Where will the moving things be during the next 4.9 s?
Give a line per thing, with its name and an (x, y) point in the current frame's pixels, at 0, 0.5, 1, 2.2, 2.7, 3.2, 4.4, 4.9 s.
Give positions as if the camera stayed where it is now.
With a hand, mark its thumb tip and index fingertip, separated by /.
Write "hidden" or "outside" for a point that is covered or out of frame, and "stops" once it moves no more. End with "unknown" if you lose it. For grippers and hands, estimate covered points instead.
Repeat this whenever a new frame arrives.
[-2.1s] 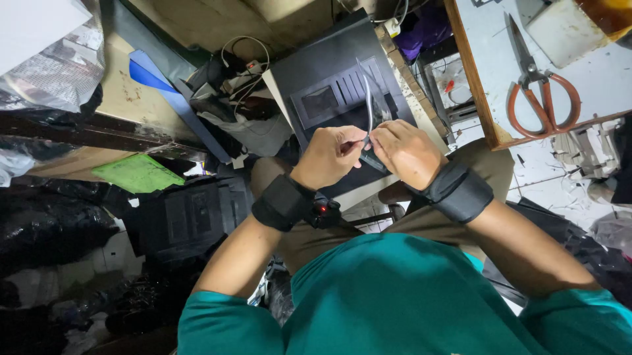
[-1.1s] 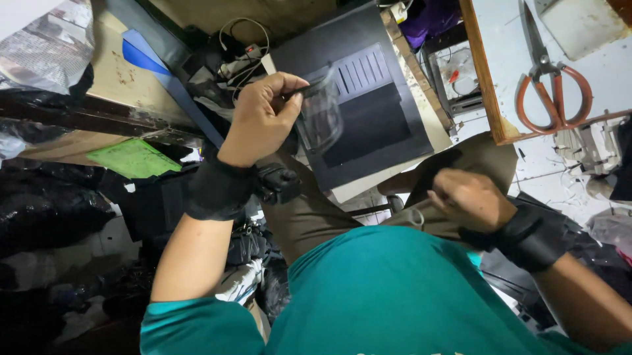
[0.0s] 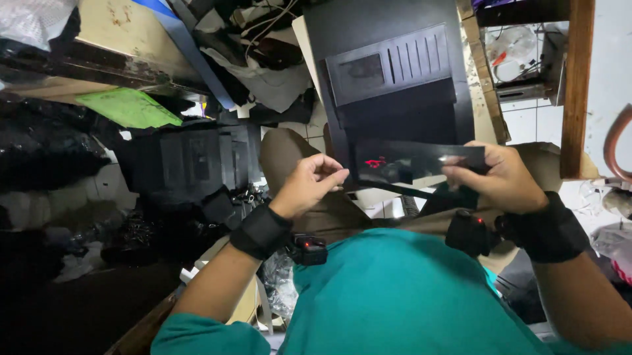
clear plastic window pocket with black border: (415, 165) (401, 157) (396, 153) (396, 153) (402, 152) (401, 153) (400, 154) (397, 157)
left hand: (346, 174)/(342, 173) (345, 153)/(339, 159) (341, 150)/(338, 156) (344, 148)/(342, 155) stops
right hand: (445, 172)/(446, 170) (455, 143)/(464, 142) (455, 136)/(461, 128) (454, 135)/(451, 120) (464, 138)/(459, 119) (462, 136)/(457, 119) (456, 142)/(451, 127) (455, 144)/(450, 129)

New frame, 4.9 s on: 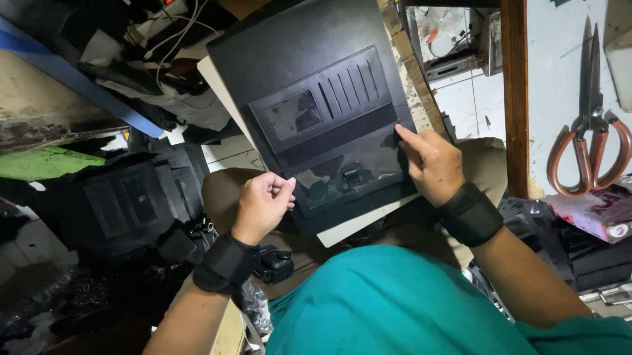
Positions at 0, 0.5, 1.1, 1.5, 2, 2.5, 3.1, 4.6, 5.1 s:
clear plastic window pocket with black border: (350, 174) (348, 170) (355, 164) (356, 164) (354, 165) (352, 169) (351, 171) (343, 146) (339, 148)
left hand: (294, 181)/(293, 188) (293, 181)/(291, 186) (293, 176)/(286, 191) (294, 176)/(289, 190) (293, 179)/(292, 184) (295, 178)/(293, 186) (294, 181)/(293, 188) (329, 188)/(328, 175) (328, 202)/(340, 185)
right hand: (404, 145)/(395, 131) (409, 155)/(395, 127) (411, 138)/(401, 116) (411, 138)/(401, 118) (409, 139)/(400, 122) (408, 141)/(399, 127) (406, 143)/(398, 127) (377, 191)/(364, 159) (375, 185)/(364, 166)

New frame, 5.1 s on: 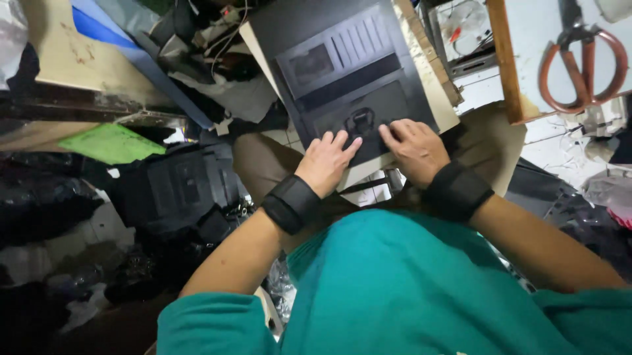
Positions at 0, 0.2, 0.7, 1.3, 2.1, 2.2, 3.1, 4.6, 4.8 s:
hammer with dark handle: hidden hidden outside outside (420, 100) (419, 104) (404, 142) (321, 170) (317, 156)
left hand: (346, 159)/(358, 143) (347, 160)/(358, 144) (355, 141)/(375, 119) (372, 142)/(397, 117) (377, 151)/(394, 117) (378, 151)/(394, 117) (336, 127)/(353, 111) (294, 144)/(285, 131) (299, 165)/(291, 167)
right hand: (391, 149)/(381, 129) (387, 166)/(388, 127) outside outside (430, 131)/(432, 102) (431, 134)/(431, 105) (425, 172)/(417, 143) (351, 184)/(331, 164) (346, 171)/(326, 153)

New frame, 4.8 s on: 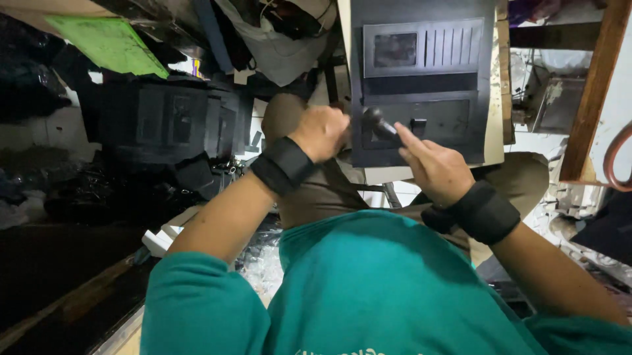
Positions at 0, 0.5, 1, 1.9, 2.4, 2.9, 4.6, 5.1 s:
black leather folder with card slots: (421, 57) (421, 57) (421, 57) (421, 57) (421, 57) (421, 57) (133, 162) (19, 142)
hammer with dark handle: (384, 127) (377, 107) (374, 118) (541, 173) outside outside hidden hidden
left hand: (345, 133)/(338, 131) (359, 162)/(364, 132) (346, 146)/(342, 143) (382, 161)/(393, 148) (398, 152)/(394, 156) (402, 157)/(394, 161) (11, 168)/outside outside
right hand: (404, 153)/(395, 128) (391, 132)/(384, 106) (393, 146)/(384, 121) (579, 202)/(576, 200) outside outside unknown

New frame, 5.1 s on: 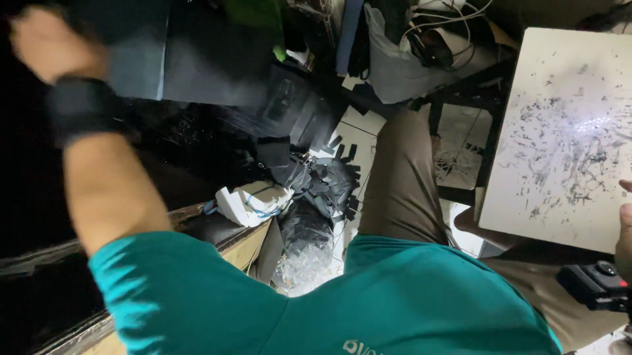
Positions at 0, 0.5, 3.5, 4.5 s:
black leather folder with card slots: (173, 54) (383, 88) stops
left hand: (75, 33)/(52, 27) (284, 120)/(276, 125) (611, 248)/outside outside

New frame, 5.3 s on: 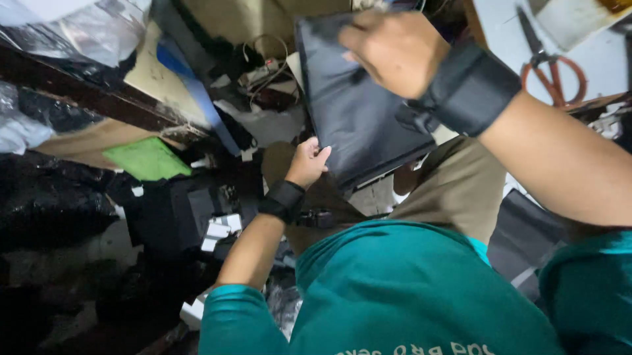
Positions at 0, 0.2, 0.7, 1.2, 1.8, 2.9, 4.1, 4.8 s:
black leather folder with card slots: (360, 108) (350, 113) (346, 114) (347, 124) (347, 115) (341, 135) (356, 145) (343, 135)
large scissors with orange-brown handles: (541, 57) (541, 57) (541, 57) (541, 57) (541, 57) (528, 79) (399, 127) (412, 133)
left hand: (328, 149)/(329, 148) (328, 162)/(319, 165) (366, 181)/(366, 177) (287, 85)/(288, 77) (287, 88)/(270, 68) (314, 104)/(309, 92) (365, 94)/(358, 101) (355, 124)/(352, 119)
right hand: (348, 57)/(353, 48) (401, 114)/(405, 107) (425, 152)/(425, 141) (425, 151)/(430, 137) (433, 153)/(434, 140) (528, 108)/(536, 86) (402, 149)/(405, 119) (423, 159)/(418, 128)

